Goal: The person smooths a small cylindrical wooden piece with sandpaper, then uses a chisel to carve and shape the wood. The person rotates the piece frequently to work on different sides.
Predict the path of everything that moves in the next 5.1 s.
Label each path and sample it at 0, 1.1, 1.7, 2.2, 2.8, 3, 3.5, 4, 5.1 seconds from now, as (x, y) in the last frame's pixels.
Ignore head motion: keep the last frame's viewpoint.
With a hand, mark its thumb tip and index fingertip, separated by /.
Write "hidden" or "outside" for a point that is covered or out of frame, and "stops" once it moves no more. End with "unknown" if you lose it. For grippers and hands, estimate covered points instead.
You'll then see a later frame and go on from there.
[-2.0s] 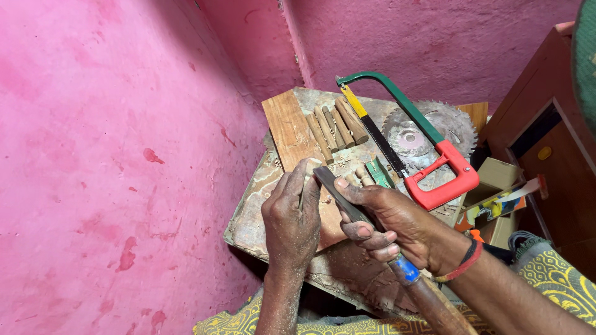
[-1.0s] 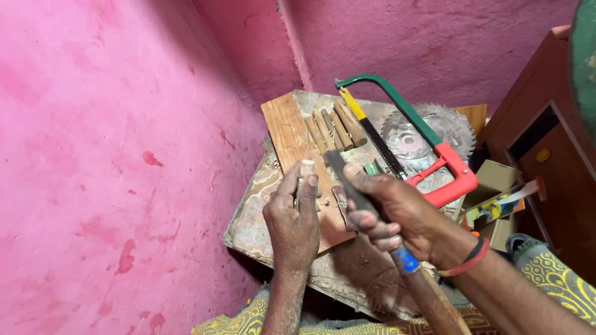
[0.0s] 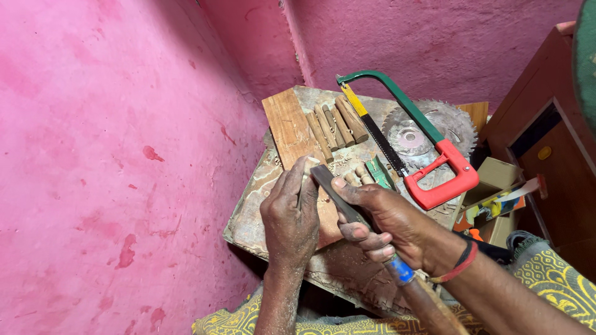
wood-handled chisel with blue band: (395, 264) (387, 265) (395, 264) (378, 268) (394, 252) (384, 263) stops
right hand: (344, 182)/(352, 215) (341, 181)/(348, 219) (346, 183)/(351, 215) (341, 183)/(340, 217) (356, 170)/(357, 203) (339, 178)/(346, 217) (337, 179)/(342, 217) (337, 177)/(342, 215) (340, 177)/(345, 210)

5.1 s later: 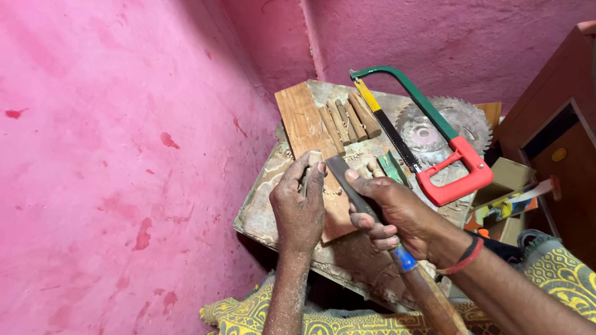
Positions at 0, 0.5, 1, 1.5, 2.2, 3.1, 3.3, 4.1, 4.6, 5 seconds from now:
wood-handled chisel with blue band: (399, 252) (396, 253) (400, 253) (385, 250) (391, 257) (392, 256) (393, 256) (402, 228) (391, 256) (392, 254)
small pale cylindrical wooden piece: (309, 171) (312, 174) (315, 173) (323, 179) (309, 172) (313, 173) (316, 171) (319, 178) (314, 173) (315, 174)
left hand: (319, 165)/(313, 150) (322, 172)/(319, 153) (321, 173)/(317, 153) (334, 178)/(329, 163) (320, 170)/(312, 151) (321, 174)/(314, 149) (319, 176)/(313, 152) (337, 173)/(328, 166) (322, 173)/(315, 153) (324, 174)/(316, 151)
right hand: (355, 168)/(359, 201) (351, 174)/(358, 206) (352, 175)/(359, 208) (360, 148)/(356, 178) (348, 174)/(355, 210) (349, 173)/(355, 210) (350, 172)/(354, 210) (385, 140)/(379, 170) (350, 174)/(352, 209) (351, 173)/(355, 208)

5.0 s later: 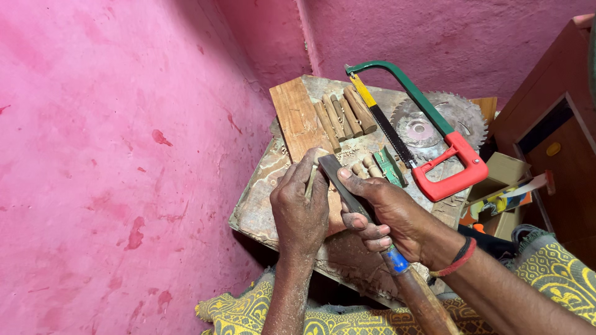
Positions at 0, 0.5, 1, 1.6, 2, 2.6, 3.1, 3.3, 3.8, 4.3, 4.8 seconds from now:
wood-handled chisel with blue band: (390, 253) (391, 252) (428, 205) (392, 253) (398, 251) (390, 224) (390, 254) (390, 254) (392, 254) (385, 260) (401, 226)
small pale cylindrical wooden piece: (313, 172) (314, 168) (325, 177) (308, 170) (314, 167) (336, 184) (308, 167) stops
left hand: (321, 172)/(313, 148) (317, 173)/(309, 151) (349, 172)/(336, 159) (315, 170)/(309, 149) (321, 168)/(315, 147) (339, 171)/(328, 159) (316, 166)/(307, 145) (315, 167)/(309, 148) (318, 169)/(312, 149) (315, 172)/(309, 152) (323, 162)/(311, 144)
right hand: (349, 171)/(353, 207) (351, 173)/(356, 207) (420, 108)/(410, 137) (348, 171)/(353, 209) (350, 171)/(356, 205) (365, 146)/(362, 177) (349, 169)/(352, 209) (348, 171)/(351, 210) (349, 171)/(353, 207) (347, 176)/(349, 211) (381, 137)/(376, 170)

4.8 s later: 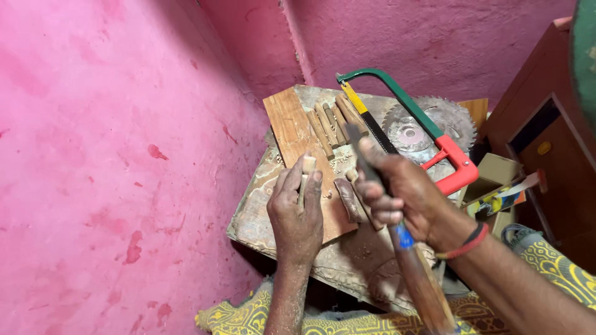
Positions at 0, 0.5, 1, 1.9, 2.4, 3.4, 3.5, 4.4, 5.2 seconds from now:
wood-handled chisel with blue band: (398, 231) (390, 258) (396, 255) (392, 249) (392, 258) (397, 222) (393, 232) (396, 257) (399, 248)
left hand: (318, 169)/(307, 152) (312, 175)/(307, 155) (314, 177)/(307, 157) (313, 171)/(313, 156) (315, 175)/(312, 157) (331, 175)/(319, 163) (318, 170)/(309, 156) (313, 176)/(307, 155) (315, 171)/(310, 160)
right hand: (375, 143)/(371, 176) (342, 177)/(353, 216) (343, 177)/(351, 210) (352, 167)/(355, 202) (343, 177)/(352, 214) (377, 134)/(371, 166) (370, 148)/(367, 178) (341, 177)/(351, 214) (359, 160)/(360, 198)

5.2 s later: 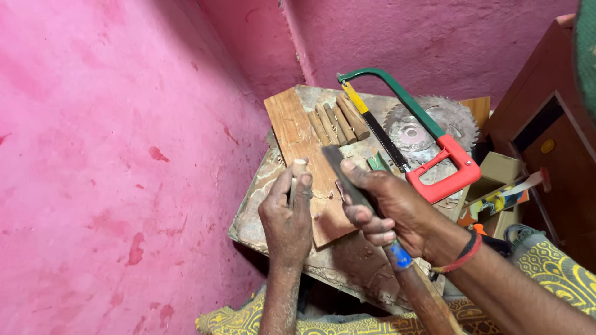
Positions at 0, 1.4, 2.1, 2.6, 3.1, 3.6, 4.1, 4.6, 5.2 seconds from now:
wood-handled chisel with blue band: (394, 249) (384, 260) (387, 257) (393, 256) (386, 264) (395, 231) (387, 259) (392, 257) (376, 266)
small pale cylindrical wooden piece: (295, 181) (301, 176) (298, 180) (302, 177) (299, 180) (317, 181) (296, 176) stops
left hand: (309, 174)/(304, 162) (310, 178)/(303, 161) (311, 175)/(313, 166) (310, 178)/(306, 158) (309, 179)/(300, 158) (331, 176)/(331, 169) (307, 173)/(306, 166) (311, 178)/(305, 158) (302, 182)/(296, 163)
right hand: (353, 162)/(355, 200) (334, 178)/(337, 209) (337, 177)/(345, 210) (338, 180)/(347, 213) (335, 184)/(343, 216) (368, 142)/(363, 176) (335, 181)/(338, 210) (336, 180)/(347, 213) (331, 184)/(334, 225)

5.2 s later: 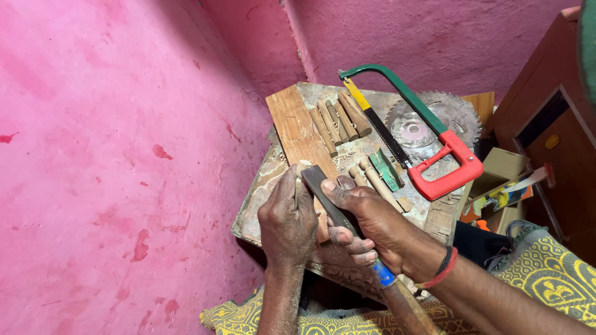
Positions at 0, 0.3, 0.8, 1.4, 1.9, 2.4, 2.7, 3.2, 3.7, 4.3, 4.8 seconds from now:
wood-handled chisel with blue band: (377, 266) (383, 240) (386, 261) (390, 263) (393, 221) (391, 258) (393, 258) (382, 266) (388, 231) (388, 261) (384, 262)
small pale cylindrical wooden piece: (299, 181) (321, 191) (299, 177) (301, 177) (330, 190) (300, 180) (303, 176) (303, 180) (314, 181) (301, 179) (300, 179)
left hand: (303, 182)/(296, 163) (330, 183)/(329, 184) (308, 179)/(306, 166) (308, 180)/(300, 158) (339, 183)/(334, 182) (311, 174)/(311, 167) (312, 175)/(308, 155) (307, 182)/(297, 160) (329, 179)/(323, 170) (309, 176)/(304, 159) (305, 180)/(298, 161)
right hand: (331, 184)/(335, 225) (347, 146)/(339, 184) (335, 182)/(336, 208) (334, 183)/(341, 213) (360, 138)/(354, 172) (337, 176)/(348, 212) (337, 179)/(349, 211) (336, 184)/(342, 218) (365, 143)/(358, 179) (334, 182)/(337, 209) (335, 182)/(338, 210)

